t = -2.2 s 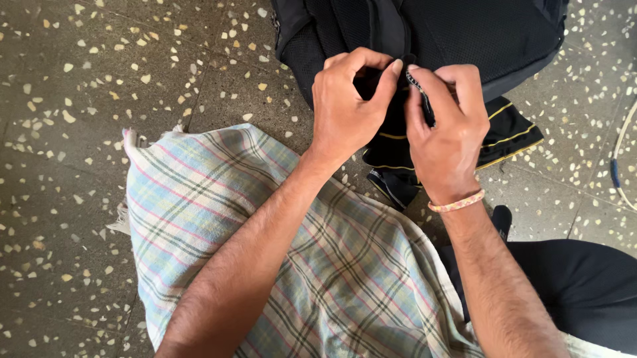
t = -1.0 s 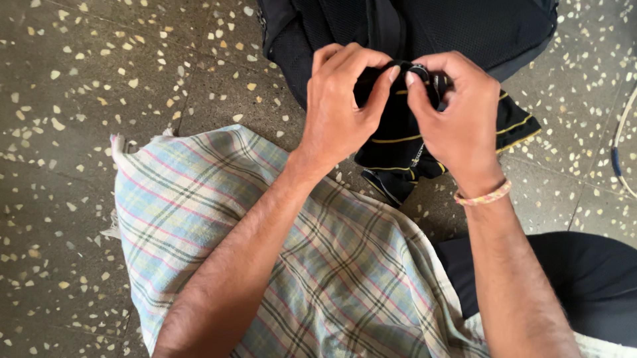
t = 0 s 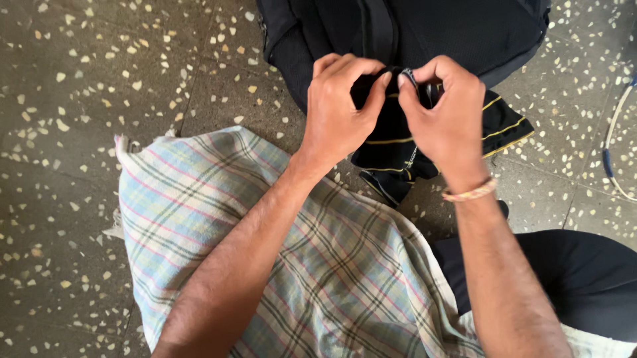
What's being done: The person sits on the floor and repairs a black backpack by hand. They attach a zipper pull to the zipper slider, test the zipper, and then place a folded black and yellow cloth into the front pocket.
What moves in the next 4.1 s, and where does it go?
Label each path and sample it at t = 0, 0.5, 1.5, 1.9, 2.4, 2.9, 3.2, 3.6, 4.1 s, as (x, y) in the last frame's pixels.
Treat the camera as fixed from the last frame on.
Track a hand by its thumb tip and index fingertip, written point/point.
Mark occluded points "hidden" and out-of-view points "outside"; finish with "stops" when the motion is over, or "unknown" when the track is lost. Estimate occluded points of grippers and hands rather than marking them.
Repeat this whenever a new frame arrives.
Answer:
black cloth with yellow stripes: (426, 137) (437, 140) (435, 141) (433, 140) (430, 140) (444, 140) (440, 143) (442, 142) (436, 142)
left hand: (385, 77)/(381, 72) (383, 71)/(382, 66) (405, 89)/(405, 45) (417, 97)/(387, 103) (385, 73)/(389, 72) (364, 64)/(378, 63) (366, 67)/(375, 58) (376, 91)/(379, 78) (375, 89)/(379, 77)
right hand: (404, 79)/(417, 88) (397, 85)/(403, 79) (406, 89)/(408, 59) (411, 89)/(410, 68) (409, 89)/(424, 58) (389, 92)/(397, 88) (398, 85)/(397, 74) (395, 101)/(384, 85) (413, 83)/(407, 67)

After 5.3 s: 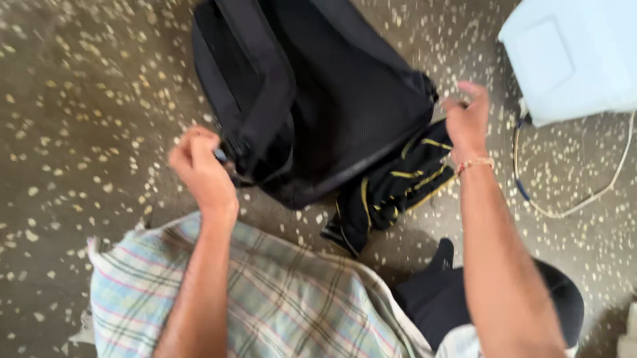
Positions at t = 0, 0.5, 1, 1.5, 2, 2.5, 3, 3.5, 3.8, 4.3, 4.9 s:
black backpack: (311, 92) (310, 91) (277, 101) (271, 106) (277, 115) (287, 121) (287, 125) (297, 132) (303, 137) stops
black cloth with yellow stripes: (390, 189) (390, 189) (390, 189) (360, 208) (368, 202) (373, 197) (372, 195) (379, 196) stops
left hand: (202, 137)/(207, 135) (249, 127)/(252, 152) (337, 161)/(336, 148) (331, 156)/(316, 154) (332, 163)/(316, 150) (324, 166)/(313, 162) (325, 164)/(313, 163) (328, 167)/(318, 166) (330, 165)/(322, 163) stops
right hand: (448, 101)/(461, 86) (439, 87)/(448, 78) (364, 148)/(370, 131) (351, 170)/(359, 138) (346, 176)/(346, 148) (330, 166)/(326, 160) (336, 166)/(336, 159) (338, 168)/(338, 163) (344, 169)/(346, 164) (348, 165)/(353, 160) (348, 163)/(351, 162)

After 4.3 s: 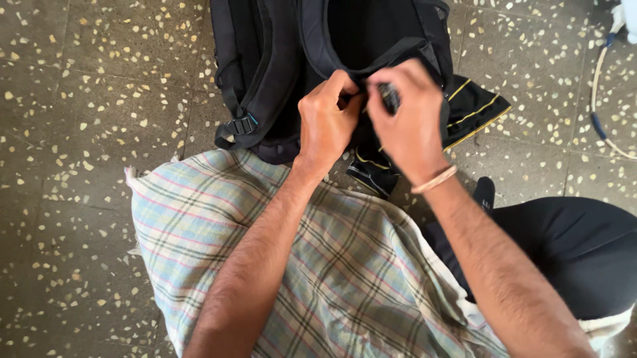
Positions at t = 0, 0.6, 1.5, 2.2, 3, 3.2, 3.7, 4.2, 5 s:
black backpack: (331, 58) (329, 59) (326, 54) (333, 52) (323, 54) (319, 56) (311, 59) stops
black cloth with yellow stripes: (423, 133) (418, 129) (409, 126) (425, 127) (408, 133) (410, 131) (392, 135) (390, 126) (390, 128)
left hand: (361, 91)/(351, 89) (359, 91)/(349, 90) (368, 83)/(349, 77) (354, 73)/(354, 74) (352, 74)/(352, 73) (346, 67)/(351, 72) (338, 74)/(311, 60) (353, 95)/(350, 53) (349, 91)/(345, 83)
right hand: (376, 83)/(381, 76) (376, 81)/(378, 78) (397, 66)/(404, 57) (371, 99)/(377, 96) (389, 84)/(388, 80) (411, 51)/(416, 43) (384, 110)/(382, 84) (383, 75)/(374, 62) (369, 69)/(368, 66)

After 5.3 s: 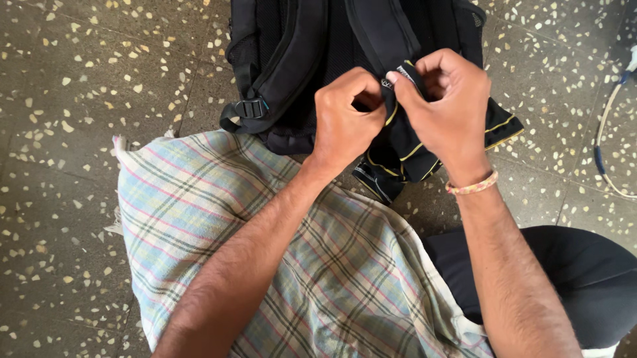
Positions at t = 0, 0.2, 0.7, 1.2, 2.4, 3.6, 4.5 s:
black backpack: (353, 55) (354, 55) (351, 55) (355, 56) (362, 46) (354, 20) (365, 27)
black cloth with yellow stripes: (423, 137) (424, 140) (423, 139) (426, 144) (429, 143) (428, 137) (439, 143)
left hand: (382, 98)/(375, 99) (376, 98)/(376, 91) (391, 101)/(387, 96) (384, 101)/(387, 87) (379, 105)/(387, 94) (394, 97)/(393, 71) (385, 68)/(356, 75)
right hand: (394, 75)/(411, 79) (391, 88)/(410, 64) (418, 61)/(424, 64) (400, 78)/(421, 79) (388, 91)/(423, 71) (427, 84)/(448, 80) (400, 116)/(399, 110)

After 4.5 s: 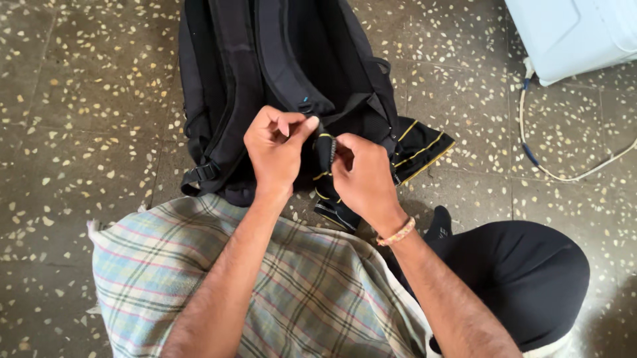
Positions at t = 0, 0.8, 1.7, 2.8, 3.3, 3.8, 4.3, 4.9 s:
black backpack: (287, 92) (297, 84) (296, 75) (298, 78) (279, 82) (283, 80) stops
black cloth with yellow stripes: (376, 169) (392, 169) (393, 162) (379, 165) (361, 160) (370, 166) stops
left hand: (313, 119)/(289, 130) (301, 111)/(307, 113) (302, 114)/(309, 119) (223, 83)/(245, 88) (292, 112)/(286, 87) (306, 120)/(299, 108) (319, 126)/(317, 129) (315, 125)/(313, 134)
right hand: (337, 154)/(335, 149) (319, 145)/(318, 138) (322, 143)/(323, 136) (321, 176)/(316, 170) (351, 138)/(341, 134) (340, 142)/(331, 130) (341, 141)/(338, 134) (346, 134)/(342, 132)

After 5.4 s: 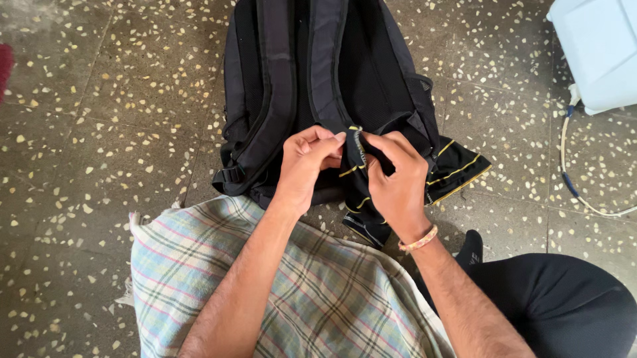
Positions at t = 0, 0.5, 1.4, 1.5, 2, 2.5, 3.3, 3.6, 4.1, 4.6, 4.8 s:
left hand: (339, 136)/(335, 150) (342, 142)/(335, 148) (352, 144)/(339, 154) (351, 145)/(338, 153) (349, 151)/(342, 155) (343, 135)/(343, 128) (340, 134)/(346, 116) (330, 130)/(336, 114) (339, 132)/(347, 115) (337, 135)/(345, 115) (343, 136)/(345, 145)
right hand: (370, 153)/(366, 134) (368, 163)/(367, 156) (371, 157)/(379, 162) (374, 152)/(375, 155) (375, 162)/(377, 158) (366, 164)/(358, 152) (363, 163)/(350, 147) (362, 163)/(354, 141) (355, 170)/(346, 137) (354, 164)/(350, 135) (353, 165)/(347, 122)

